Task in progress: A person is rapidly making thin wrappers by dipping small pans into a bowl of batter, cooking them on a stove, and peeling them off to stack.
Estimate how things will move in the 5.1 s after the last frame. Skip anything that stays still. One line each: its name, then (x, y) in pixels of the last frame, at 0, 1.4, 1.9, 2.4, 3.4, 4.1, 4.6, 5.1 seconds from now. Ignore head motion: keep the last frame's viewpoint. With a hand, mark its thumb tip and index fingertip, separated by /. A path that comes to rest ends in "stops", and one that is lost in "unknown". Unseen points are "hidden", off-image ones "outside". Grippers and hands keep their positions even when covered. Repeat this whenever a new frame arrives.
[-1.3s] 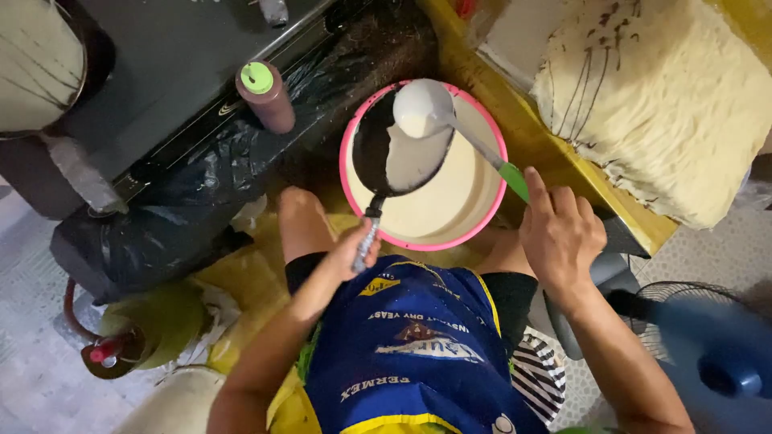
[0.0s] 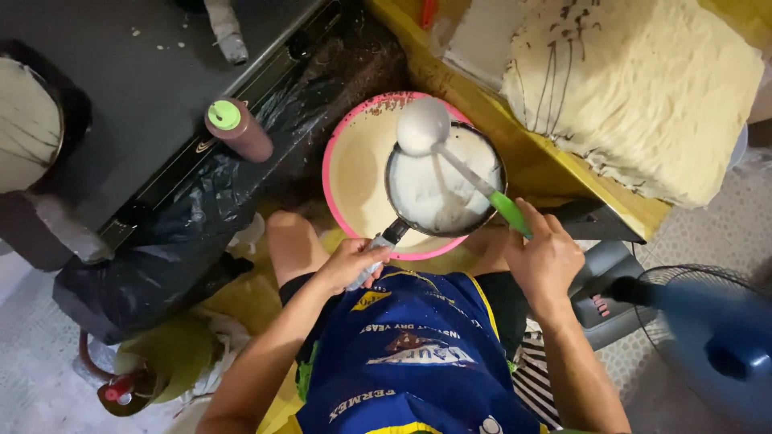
small black frying pan with taped handle: (444, 178) (394, 163) (403, 161) (395, 166) (396, 175) (11, 129) (37, 152) (37, 152)
small black frying pan with taped handle: (24, 124) (24, 124) (24, 124) (24, 124) (3, 141) outside (488, 42) outside
ladle with green handle: (462, 166) (475, 146) (497, 139) (452, 231) hidden (467, 248) stops
thin round wrapper with chocolate stripes: (24, 124) (24, 124) (24, 124) (24, 124) outside outside (488, 29) outside
left hand: (389, 249)/(384, 260) (352, 236)/(341, 250) (356, 235)/(347, 250) (336, 228)/(317, 232) (353, 265)/(356, 263) (76, 202)/(110, 205) (58, 277)/(58, 280) (243, 285)/(225, 288)
right hand: (515, 231)/(519, 201) (518, 221)/(518, 187) (537, 231)/(543, 194) (490, 251)/(484, 237) (69, 212)/(75, 233) (312, 127)/(281, 117) (530, 148)/(522, 156) (634, 60)/(663, 24)

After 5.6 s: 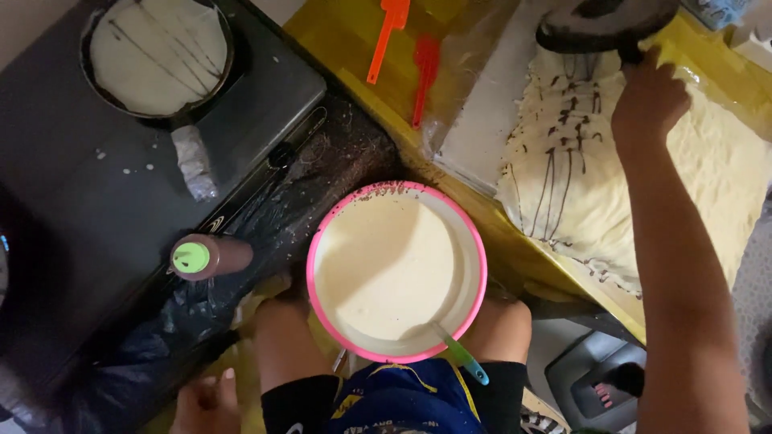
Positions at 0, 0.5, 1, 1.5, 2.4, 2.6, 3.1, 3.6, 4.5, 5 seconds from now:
small black frying pan with taped handle: (606, 20) outside (480, 28) (511, 82) (548, 86) (541, 91) (549, 90) (405, 85) (266, 341) (408, 333)
chocolate squeeze bottle with green cap: (211, 257) (211, 257) (211, 257) (211, 257) (211, 257) (211, 257) (211, 257) (211, 257) (386, 329) (476, 342)
thin round wrapper with chocolate stripes: (581, 65) (581, 65) (581, 65) (572, 112) (565, 110) (562, 113) (560, 134) hidden hidden hidden
left hand: (228, 377)/(217, 396) (296, 384)/(284, 386) (406, 283)/(392, 251) (512, 144)/(514, 102) (528, 131)/(526, 109) (536, 115)/(533, 97) (522, 145)/(523, 126) (417, 247)/(401, 230) (305, 411)/outside (392, 398)/(385, 407)
right hand: (642, 74)/(665, 50) (619, 54)/(631, 30) (506, 135)/(487, 154) (576, 138)/(572, 148) (559, 141)/(557, 126) (580, 138)/(572, 130) (573, 181)/(572, 165) (479, 255)/(476, 239) (377, 345)/(389, 277) (485, 366)/(494, 314)

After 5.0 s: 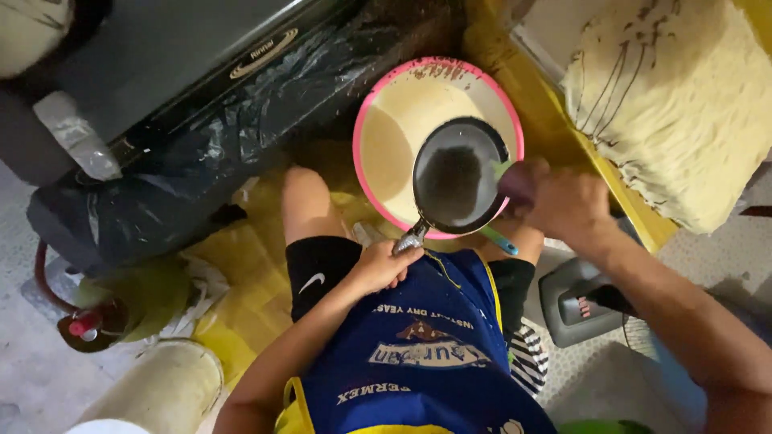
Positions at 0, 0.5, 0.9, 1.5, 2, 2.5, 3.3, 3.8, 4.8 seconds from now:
small black frying pan with taped handle: (462, 175) (264, 93) (164, 101) (413, 149) (419, 128) (408, 104) (468, 131) (462, 146) (447, 153)
ladle with green handle: (495, 237) (495, 237) (489, 225) (482, 208) (521, 185) (506, 146) (517, 157) (539, 151) (487, 217)
chocolate squeeze bottle with green cap: (525, 187) (422, 84) (275, 67) stops
left hand: (420, 249)/(407, 262) (293, 233)/(294, 247) (242, 254)/(247, 260) (374, 223)/(351, 239) (373, 189)/(345, 195) (379, 167)/(368, 189) (426, 183)/(419, 205) (411, 210)/(397, 222) (374, 199)/(359, 201)
right hand: (520, 218)/(535, 179) (397, 104)/(420, 69) (262, 112)/(291, 49) (504, 224)/(500, 231) (568, 224)/(565, 204) (548, 199)/(546, 168) (548, 211)/(549, 182) (549, 216)/(562, 190) (503, 240)/(504, 233)

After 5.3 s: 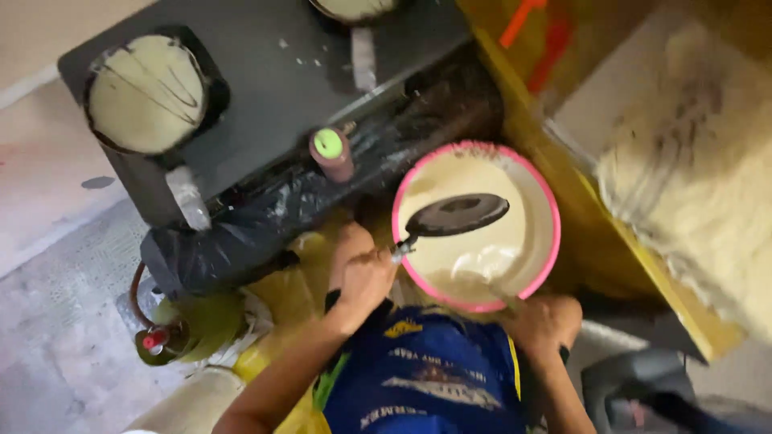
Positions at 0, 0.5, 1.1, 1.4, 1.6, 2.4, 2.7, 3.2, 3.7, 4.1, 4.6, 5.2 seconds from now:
small black frying pan with taped handle: (457, 215) (456, 181) outside outside outside stops
small black frying pan with taped handle: (356, 7) outside (575, 44) (656, 113) outside (719, 33) (471, 48) (185, 175) (388, 210) (479, 241) (411, 196) (284, 191)
ladle with green handle: (499, 295) (505, 300) (511, 306) (511, 306) (511, 306) (511, 306) (511, 306) (511, 306) (511, 306) (511, 306) (511, 306) (511, 285)
chocolate squeeze bottle with green cap: (332, 154) (332, 154) (332, 154) (332, 154) (332, 154) (332, 154) (332, 154) (332, 154) (469, 254) (508, 290) (519, 220) (413, 178)
left hand: (392, 260)/(381, 261) (410, 249)/(406, 266) (358, 48)/(370, 70) (353, 48)/(373, 77) (369, 101)/(389, 125) (466, 263)/(442, 259) (475, 230)/(451, 195) (273, 284)/(272, 292) (379, 306)/(362, 319) (443, 317)/(423, 324) (391, 295)/(379, 311) (316, 311)/(301, 319)
right hand: (496, 312)/(524, 310) (360, 44)/(347, 56) (596, 189)/(576, 168) (659, 214)/(653, 230) (716, 209)/(717, 202) (754, 112)/outside (506, 174)/(508, 183) (314, 191)/(358, 133) (445, 269)/(462, 220) (505, 301)/(517, 274) (493, 217)/(534, 192) (389, 210)/(408, 172)

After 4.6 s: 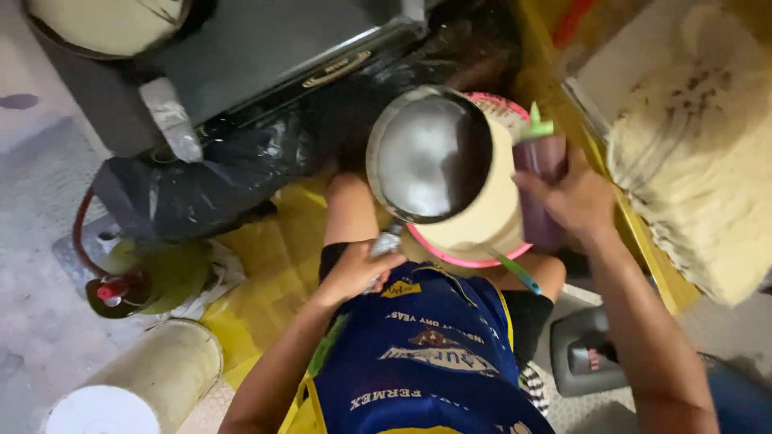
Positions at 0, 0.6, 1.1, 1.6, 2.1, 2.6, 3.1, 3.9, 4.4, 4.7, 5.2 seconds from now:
small black frying pan with taped handle: (429, 154) (291, 140) (452, 180) (469, 158) (455, 147) (467, 142) (504, 178) (528, 200) (492, 177) (477, 183) (473, 181)
ladle with green handle: (507, 264) (508, 246) (509, 232) (538, 223) (528, 181) (540, 178) (541, 178) (545, 184) (507, 240) (493, 254) (506, 259)
chocolate squeeze bottle with green cap: (542, 183) (436, 137) (351, 99) stops
left hand: (403, 257)/(388, 273) (325, 273)/(306, 282) (405, 246)/(374, 245) (413, 213)/(383, 210) (413, 200)/(397, 214) (432, 230)/(427, 237) (460, 205)/(439, 224) (448, 252)/(433, 259) (412, 226)/(387, 220) (411, 221)/(389, 218) (401, 220)/(397, 215)
right hand: (515, 180)/(553, 156) (393, 169)/(416, 130) (533, 249)/(530, 248) (584, 272)/(586, 247) (574, 248)/(578, 217) (598, 259)/(597, 225) (573, 253)/(584, 223) (571, 259)/(586, 233) (533, 274)/(540, 272) (513, 280)/(519, 273) (503, 259)/(515, 249)

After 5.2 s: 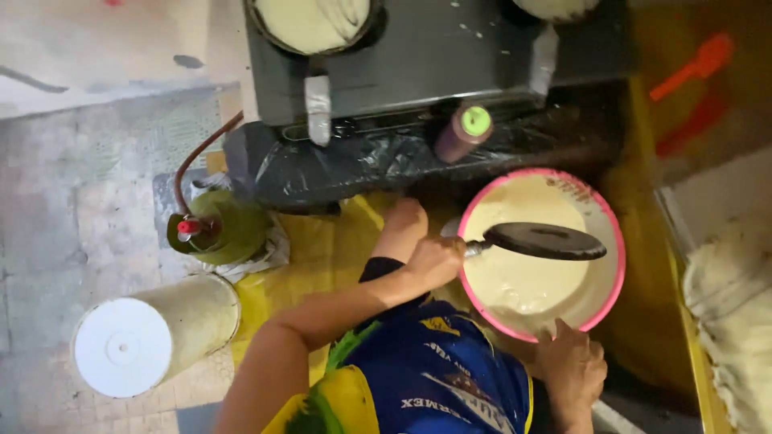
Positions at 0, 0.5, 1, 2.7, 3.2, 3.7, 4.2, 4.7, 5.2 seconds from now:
small black frying pan with taped handle: (314, 18) outside outside outside (504, 106) (329, 120) (525, 259) (547, 296) (367, 122)
small black frying pan with taped handle: (544, 241) (528, 226) (402, 19) (280, 19) stops
ladle with green handle: (545, 328) (543, 338) (541, 349) stops
chocolate squeeze bottle with green cap: (464, 133) (464, 133) (464, 133) (464, 133) (454, 129) (445, 127) (556, 319) (593, 367) (500, 167)
left hand: (457, 252)/(455, 246) (456, 262)/(456, 266) (378, 129)/(382, 145) unknown
right hand: (545, 327)/(559, 322) (314, 109)/(312, 124) (483, 40)/(441, 21) outside (523, 245)/(490, 236) (412, 139)/(463, 119) (526, 326)/(555, 294) (580, 367)/(586, 350) (479, 178)/(525, 145)

